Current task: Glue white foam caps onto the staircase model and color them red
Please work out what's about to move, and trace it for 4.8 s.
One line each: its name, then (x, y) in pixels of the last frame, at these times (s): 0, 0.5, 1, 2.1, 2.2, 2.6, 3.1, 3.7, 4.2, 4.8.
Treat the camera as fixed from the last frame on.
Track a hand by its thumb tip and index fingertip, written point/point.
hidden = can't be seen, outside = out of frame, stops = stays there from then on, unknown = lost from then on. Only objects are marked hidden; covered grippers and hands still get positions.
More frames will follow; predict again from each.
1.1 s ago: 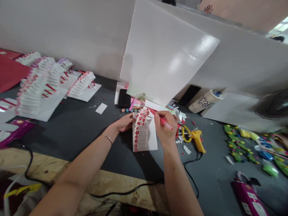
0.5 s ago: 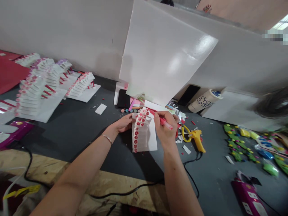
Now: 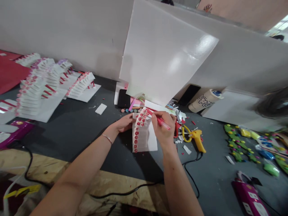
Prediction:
red marker pen: (161, 121) (160, 122) (163, 122) (166, 132) (166, 133) (167, 135) (167, 136) (167, 135) (167, 136) (165, 135)
right hand: (154, 115)/(153, 117) (153, 116)/(152, 118) (157, 116)/(154, 119) (163, 130)/(161, 129) (162, 131)/(161, 129) (163, 131)/(160, 132) (163, 130)/(161, 132) (164, 130)/(161, 132) (164, 130)/(161, 133) (161, 129)/(160, 132)

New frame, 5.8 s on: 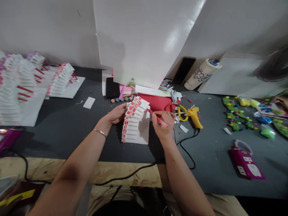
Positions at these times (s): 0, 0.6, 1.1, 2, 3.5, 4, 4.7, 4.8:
red marker pen: (158, 119) (159, 120) (158, 119) (157, 119) (158, 121) (161, 121) (149, 119) (149, 120)
right hand: (154, 114)/(153, 117) (156, 115)/(154, 118) (154, 114)/(153, 117) (153, 114)/(152, 116) (155, 115)/(154, 119) (157, 115)/(153, 112) (145, 115)/(146, 117) (145, 115)/(146, 116)

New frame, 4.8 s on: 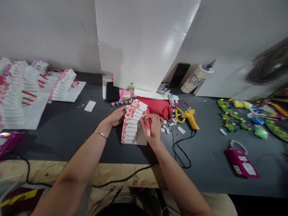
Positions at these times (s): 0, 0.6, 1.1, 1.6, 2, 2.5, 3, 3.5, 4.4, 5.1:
white foam staircase model with red marks: (134, 123) (134, 123) (129, 119) (109, 138) (137, 128) (141, 135) (143, 131) stops
red marker pen: (148, 122) (219, 122) (193, 142) (165, 144) (169, 144) (154, 154) (162, 148) stops
left hand: (133, 113)/(134, 109) (133, 112)/(133, 109) (127, 108)/(127, 104) (107, 126)/(104, 124) (127, 118)/(126, 115) (129, 126)/(127, 122) (121, 120)/(126, 120) (121, 120)/(124, 121) (131, 130)/(134, 129) (132, 129)/(135, 129)
right hand: (144, 118)/(145, 119) (210, 113)/(220, 119) (188, 136)/(191, 135) (160, 145)/(160, 140) (161, 143)/(164, 138) (141, 160)/(152, 148) (150, 151)/(159, 144) (151, 151)/(159, 143) (151, 148)/(159, 141) (151, 148)/(159, 142)

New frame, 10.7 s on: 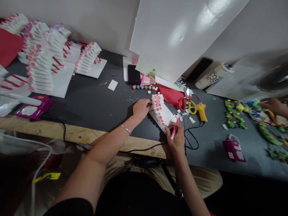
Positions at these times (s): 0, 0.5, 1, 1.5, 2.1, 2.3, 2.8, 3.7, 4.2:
white foam staircase model with red marks: (161, 113) (161, 113) (161, 113) (162, 113) (158, 108) stops
red marker pen: (175, 129) (175, 129) (175, 129) (177, 129) (165, 110) stops
right hand: (166, 128)/(172, 125) (166, 128)/(172, 125) (166, 128)/(172, 124) (168, 129)/(174, 125) (154, 113)/(162, 107) stops

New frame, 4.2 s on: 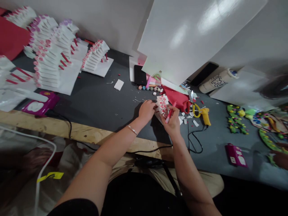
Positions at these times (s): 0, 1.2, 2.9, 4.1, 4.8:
white foam staircase model with red marks: (163, 108) (163, 107) (160, 109) (104, 97) (104, 91)
red marker pen: (171, 112) (171, 112) (178, 123) (163, 133) (161, 130)
right hand: (161, 115)/(168, 108) (161, 115)/(168, 108) (171, 123)/(175, 120) (155, 133)/(158, 129) (157, 132)/(155, 127)

